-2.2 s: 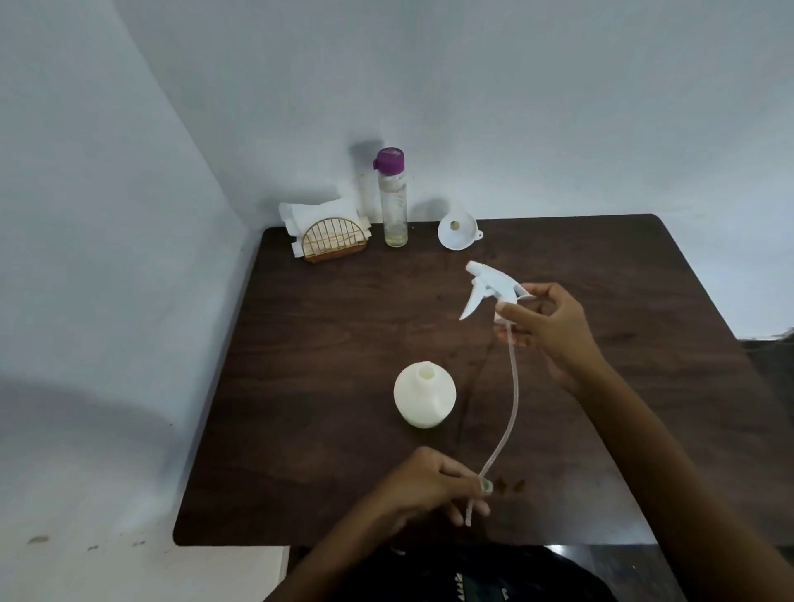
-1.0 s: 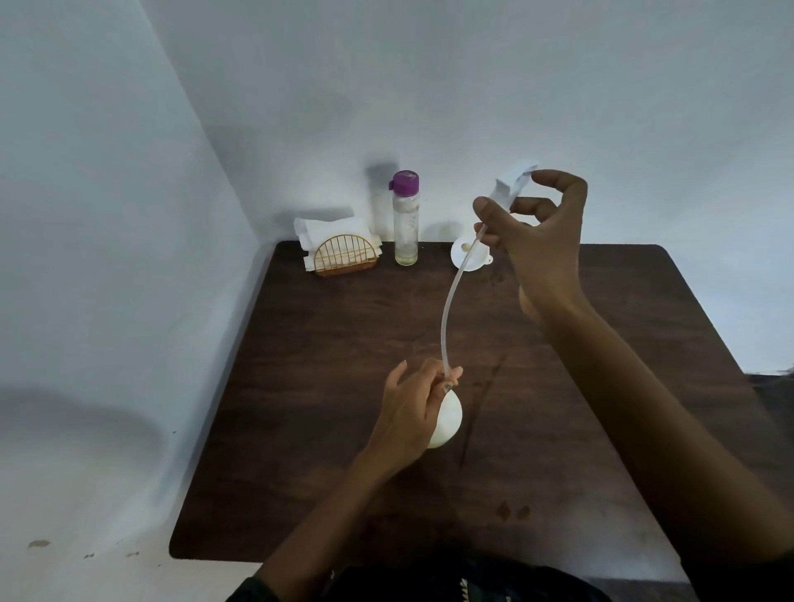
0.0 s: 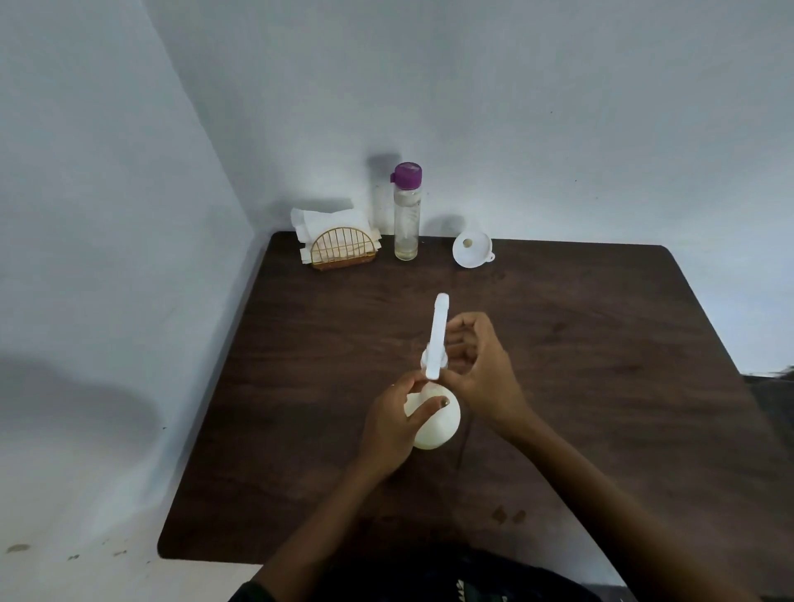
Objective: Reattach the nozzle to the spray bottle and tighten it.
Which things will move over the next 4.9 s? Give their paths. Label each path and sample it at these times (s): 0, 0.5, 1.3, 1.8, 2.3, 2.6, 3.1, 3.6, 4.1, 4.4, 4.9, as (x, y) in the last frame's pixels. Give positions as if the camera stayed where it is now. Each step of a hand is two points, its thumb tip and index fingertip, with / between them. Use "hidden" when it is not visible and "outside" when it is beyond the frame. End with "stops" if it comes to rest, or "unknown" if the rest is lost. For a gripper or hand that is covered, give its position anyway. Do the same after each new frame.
white trigger spray nozzle with tube: (437, 338) (440, 360) (440, 369) (440, 368) (437, 368) (433, 369) (436, 366) (436, 364) (436, 365) (433, 363) (429, 362)
left hand: (447, 396)/(436, 375) (447, 394)/(435, 382) (441, 399)/(435, 380) (447, 400)/(436, 383) (445, 401)/(430, 381) (443, 403)/(426, 382) (443, 402)/(429, 382) (433, 401)/(426, 378) stops
right hand: (421, 368)/(445, 327) (430, 383)/(441, 355) (414, 398)/(437, 388) (434, 401)/(434, 379) (427, 396)/(429, 380) (432, 394)/(424, 385) (430, 397)/(434, 376) (415, 402)/(421, 377) (411, 397)/(432, 383) (419, 390)/(430, 373) (413, 394)/(431, 347)

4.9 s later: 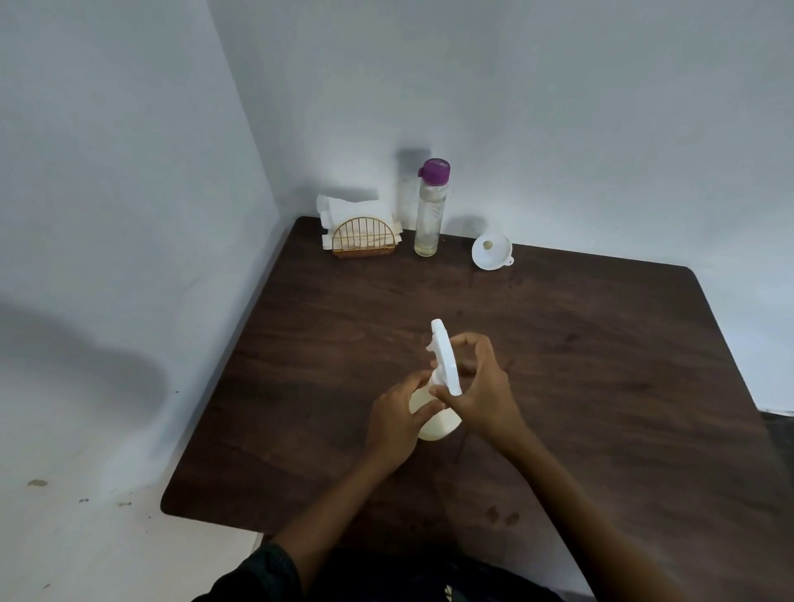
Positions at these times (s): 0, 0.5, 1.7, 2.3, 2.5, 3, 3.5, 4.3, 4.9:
white trigger spray nozzle with tube: (445, 357) (446, 349) (448, 357) (453, 367) (453, 365) (452, 365) (452, 366) (456, 371) (458, 378)
translucent spray bottle body: (435, 416) (435, 414) (432, 416) (431, 419) (429, 421) (429, 422) (429, 424) (425, 421) (415, 416)
left hand: (447, 396)/(433, 374) (448, 395)/(433, 374) (444, 396)/(435, 375) (445, 397)/(437, 378) (437, 400)/(435, 376) (441, 398)/(436, 379) (445, 397)/(439, 379) (443, 397)/(433, 378) (441, 410)/(445, 396)
right hand: (427, 387)/(449, 344) (430, 380)/(447, 321) (438, 390)/(447, 364) (430, 395)/(439, 382) (418, 385)/(447, 374) (414, 388)/(443, 373) (417, 395)/(444, 370) (422, 387)/(442, 383) (409, 377)/(468, 360)

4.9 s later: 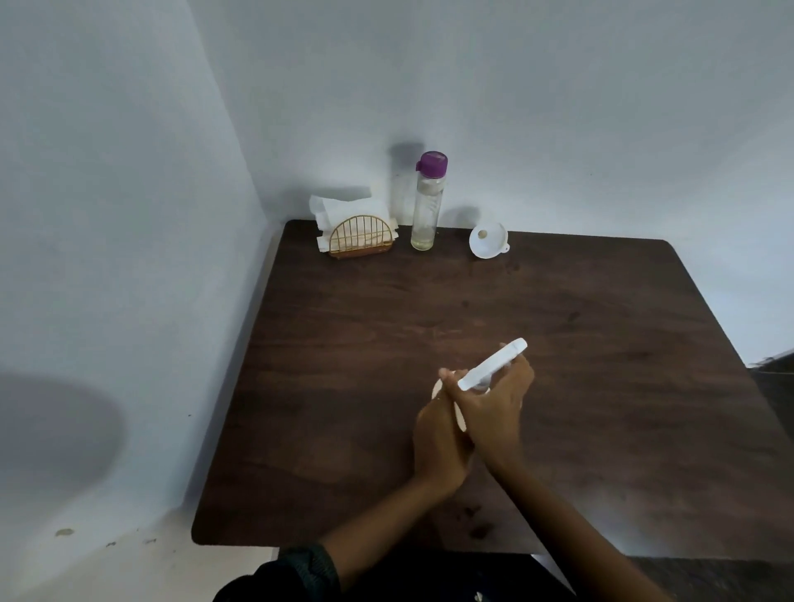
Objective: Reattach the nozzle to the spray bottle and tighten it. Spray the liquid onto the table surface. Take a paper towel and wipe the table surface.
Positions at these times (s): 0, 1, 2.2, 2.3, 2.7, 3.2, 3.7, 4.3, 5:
white trigger spray nozzle with tube: (493, 365) (504, 381) (631, 415) (627, 411) (660, 348) (625, 248) (594, 188) stops
translucent spray bottle body: (454, 407) (542, 464) (635, 515) (631, 513) (612, 432) (583, 305) (561, 242) (567, 238) (567, 238)
left hand: (479, 398)/(480, 384) (594, 483)/(518, 446) (675, 531)/(623, 492) (677, 533)/(609, 486) (674, 459)/(595, 409) (630, 329)/(566, 288) (605, 268)/(550, 227) (595, 274)/(571, 242) (470, 351)/(482, 339)
right hand: (444, 370)/(499, 346) (479, 362)/(473, 392) (609, 386)/(590, 407) (605, 389)/(583, 403) (616, 380)/(624, 369) (602, 279)/(610, 266) (576, 218)/(579, 208) (594, 248)/(607, 236) (483, 344)/(472, 322)

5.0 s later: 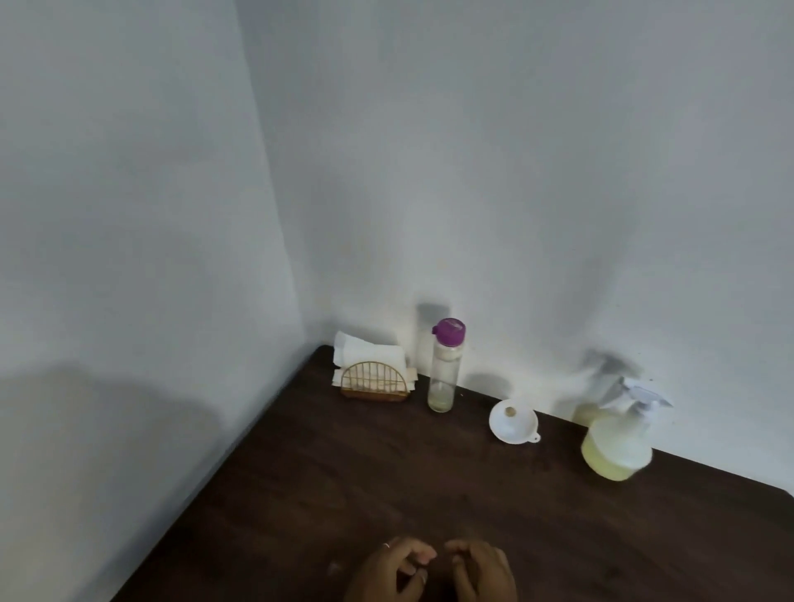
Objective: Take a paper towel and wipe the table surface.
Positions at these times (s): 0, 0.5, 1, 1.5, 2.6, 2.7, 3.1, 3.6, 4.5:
white paper towel: hidden hidden hidden (374, 353) (381, 368) (376, 382) (368, 477) outside outside
left hand: (428, 574)/(445, 564) (328, 414)/(331, 405) (336, 351)/(336, 350) (346, 359)/(344, 361) (327, 390)/(322, 376) (330, 391)/(335, 380) (342, 458)/(348, 459) (365, 562)/(370, 527) outside
right hand: (449, 571)/(438, 535) (379, 421)/(373, 413) (396, 353)/(412, 355) (408, 353)/(408, 357) (411, 381)/(406, 380) (404, 396)/(400, 396) (406, 492)/(409, 488) outside/(450, 593) outside

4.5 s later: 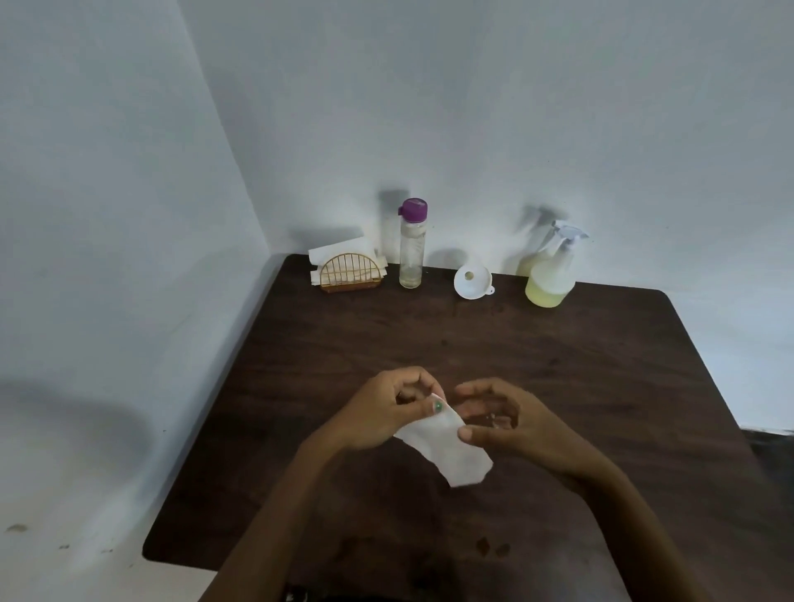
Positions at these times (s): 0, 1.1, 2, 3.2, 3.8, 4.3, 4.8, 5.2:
white paper towel: (447, 443) (424, 430) (407, 443) (286, 433) (312, 418) (426, 325) (318, 493) (437, 338)
left hand: (438, 399)/(445, 401) (392, 408)/(407, 397) (401, 418)/(400, 414) (254, 440)/(227, 422) (258, 439)/(233, 425) stops
right hand: (456, 433)/(455, 393) (441, 422)/(436, 424) (406, 434)/(399, 420) (295, 459)/(275, 454) (306, 455)/(293, 444) (434, 342)/(420, 320) (333, 511)/(312, 512) (433, 362)/(423, 350)

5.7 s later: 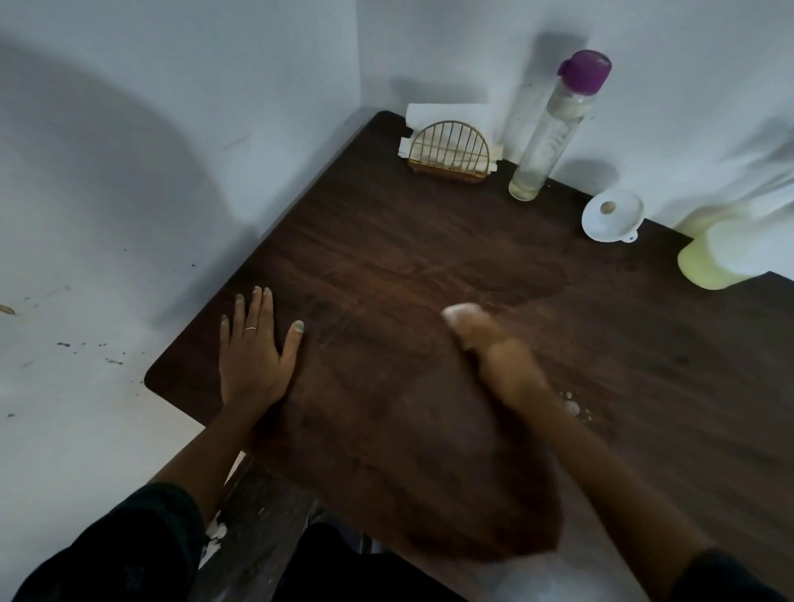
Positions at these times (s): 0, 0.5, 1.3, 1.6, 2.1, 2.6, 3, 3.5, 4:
white paper towel: (460, 314) (370, 405) (457, 405) (469, 404) (475, 398) (490, 405) (537, 355) (431, 317) (547, 304)
left hand: (297, 322)/(264, 290) (308, 323)/(266, 292) (441, 382)/(445, 375) (453, 383)/(453, 382) (472, 369)/(478, 378) (488, 386)/(490, 381) (432, 358)/(433, 348) (337, 359)/(323, 332) (340, 356)/(329, 336)
right hand: (457, 348)/(448, 331) (371, 444)/(347, 425) (465, 400)/(449, 378) (481, 394)/(483, 386) (493, 394)/(479, 381) (496, 395)/(489, 380) (547, 357)/(550, 343) (444, 337)/(434, 322) (555, 313)/(547, 314)

